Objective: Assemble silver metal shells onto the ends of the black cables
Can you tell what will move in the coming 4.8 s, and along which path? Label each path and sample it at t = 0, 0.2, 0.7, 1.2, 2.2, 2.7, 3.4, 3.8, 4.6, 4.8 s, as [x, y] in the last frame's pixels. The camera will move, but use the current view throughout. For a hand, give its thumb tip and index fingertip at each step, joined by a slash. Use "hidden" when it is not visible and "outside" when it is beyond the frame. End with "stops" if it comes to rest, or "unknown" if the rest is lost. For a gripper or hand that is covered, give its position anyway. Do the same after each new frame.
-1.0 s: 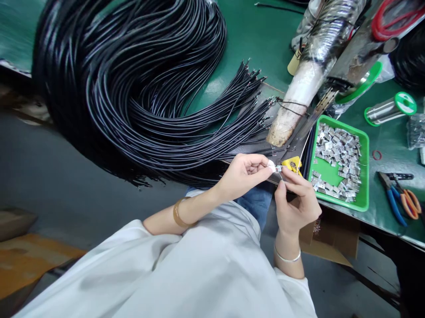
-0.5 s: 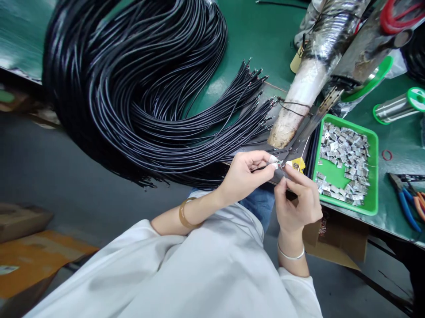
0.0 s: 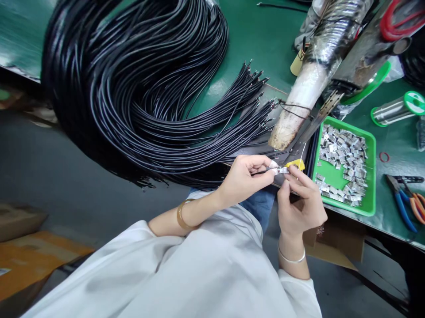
silver metal shell: [283, 170] [283, 171] [283, 167] [283, 170] [284, 168] [285, 169] [283, 168] [284, 170] [283, 181] [283, 175]
left hand: [279, 175]/[278, 176] [277, 176]/[278, 177] [279, 170]/[273, 171] [280, 173]/[275, 175] [279, 173]/[276, 173] [279, 173]/[275, 175] [277, 169]/[273, 172] [278, 170]/[274, 173] [274, 181]/[275, 186] [275, 176]/[279, 180]

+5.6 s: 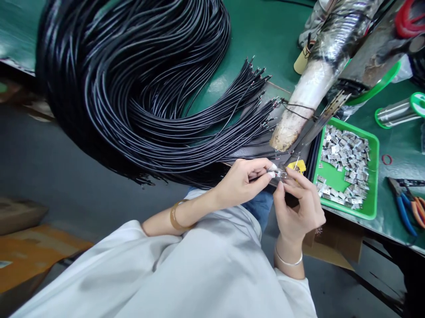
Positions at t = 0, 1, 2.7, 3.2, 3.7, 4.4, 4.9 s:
black cable: [260, 177] [259, 188] [263, 178] [254, 143] hidden hidden hidden
silver metal shell: [282, 175] [274, 191] [284, 182] hidden hidden hidden hidden
black cable: hidden hidden hidden hidden [260, 155] [262, 172] [259, 180]
silver metal shell: hidden hidden hidden hidden hidden [292, 179] [280, 181]
left hand: [276, 177]/[276, 179] [276, 196]/[270, 196] [276, 186]/[270, 190] [254, 150]/[257, 146] [259, 164]/[265, 160] [276, 180]/[272, 181] [275, 187]/[275, 186]
right hand: [277, 183]/[281, 187] [278, 192]/[277, 192] [306, 191]/[306, 189] [327, 175]/[330, 178] [323, 173]/[327, 174] [292, 185]/[293, 188] [282, 183]/[282, 182]

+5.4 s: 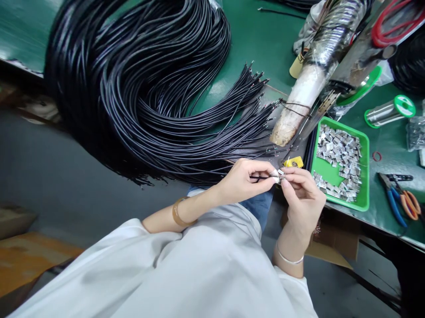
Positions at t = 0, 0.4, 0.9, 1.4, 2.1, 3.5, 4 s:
black cable: [261, 178] [261, 176] [262, 166] [263, 164] [263, 164] [264, 163] [264, 169]
silver metal shell: [282, 177] [281, 173] [286, 172] [282, 166] [284, 164] [285, 165] [286, 175]
left hand: [276, 179]/[276, 180] [278, 180]/[275, 187] [279, 175]/[275, 175] [280, 170]/[280, 172] [279, 169]/[280, 170] [278, 168]/[281, 170] [283, 178]/[277, 181]
right hand: [281, 180]/[282, 178] [284, 179]/[286, 180] [290, 182]/[292, 183] [280, 180]/[283, 183] [280, 179]/[284, 182] [282, 173]/[285, 172] [282, 181]/[286, 182]

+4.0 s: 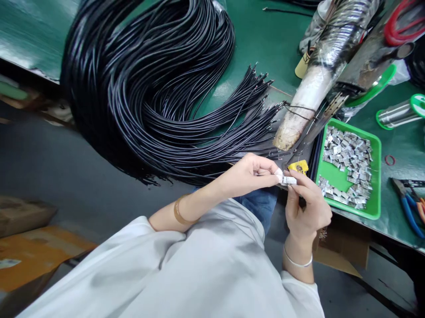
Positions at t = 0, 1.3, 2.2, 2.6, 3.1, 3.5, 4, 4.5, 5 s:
silver metal shell: [290, 180] [285, 171] [285, 170] [285, 169] [284, 172] hidden hidden hidden hidden
black cable: hidden hidden hidden hidden hidden hidden [265, 170] [267, 182] [270, 173]
silver metal shell: hidden hidden hidden hidden hidden hidden [324, 187] [325, 187] [351, 193]
left hand: [286, 184]/[280, 186] [282, 171]/[279, 177] [282, 171]/[274, 177] [280, 173]/[275, 177] [277, 175]/[274, 180] [271, 202]/[271, 203] [267, 173]/[269, 174] [275, 191]/[277, 190] [282, 184]/[287, 178]
right hand: [286, 186]/[289, 187] [283, 179]/[286, 179] [283, 179]/[284, 182] [284, 176]/[286, 176] [286, 181]/[288, 181] unknown

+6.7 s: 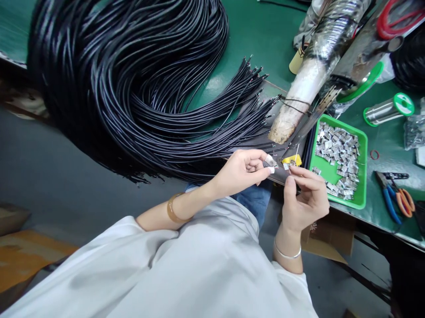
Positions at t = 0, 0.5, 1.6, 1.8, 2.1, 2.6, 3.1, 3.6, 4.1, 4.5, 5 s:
black cable: [263, 162] [260, 162] [261, 162] [260, 160] [261, 160] [262, 162] [260, 164] [262, 162] [264, 167] [262, 175] [261, 165]
left hand: [277, 171]/[273, 169] [277, 168]/[274, 172] [273, 168]/[275, 171] [274, 168]/[278, 169] [275, 166]/[277, 168] [275, 169]/[278, 169] [271, 170]/[269, 172] [274, 169]/[276, 170] [281, 172]/[274, 176] [276, 177]/[272, 185] [272, 164]/[271, 171]
right hand: [287, 177]/[290, 179] [278, 176]/[281, 178] [279, 173]/[282, 175] [279, 170]/[281, 170] [279, 171]/[284, 172] [280, 168]/[283, 168] [328, 189]/[343, 187] [284, 170]/[286, 173] [281, 176]/[285, 177] [292, 172]/[297, 174] [281, 172]/[284, 173]

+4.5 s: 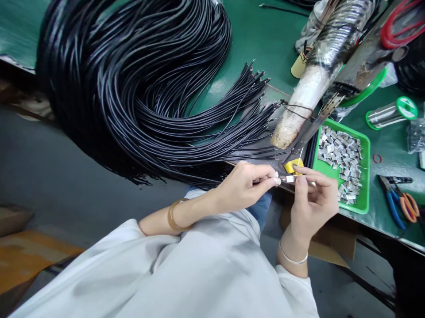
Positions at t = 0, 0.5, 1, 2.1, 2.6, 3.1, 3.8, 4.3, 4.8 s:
black cable: [264, 179] [263, 169] [264, 166] [254, 174] hidden hidden hidden hidden hidden
silver metal shell: [290, 178] [285, 167] [285, 166] hidden hidden hidden hidden hidden hidden
black cable: hidden hidden hidden hidden hidden hidden [267, 149] [273, 224] [266, 173]
silver metal shell: hidden hidden hidden hidden hidden hidden hidden [336, 172] [305, 182]
left hand: [278, 181]/[274, 189] [274, 168]/[273, 175] [275, 167]/[272, 173] [268, 174]/[265, 175] [264, 161]/[266, 164] [264, 165]/[267, 168] [262, 151]/[260, 156] [270, 224]/[274, 231] [277, 179]/[273, 183]
right hand: [295, 177]/[299, 179] [283, 176]/[286, 177] [282, 174]/[284, 175] [355, 194]/[366, 189] [321, 182]/[325, 187] [331, 179]/[336, 184] [335, 174]/[332, 176] [338, 169]/[340, 172] [309, 184]/[313, 190]

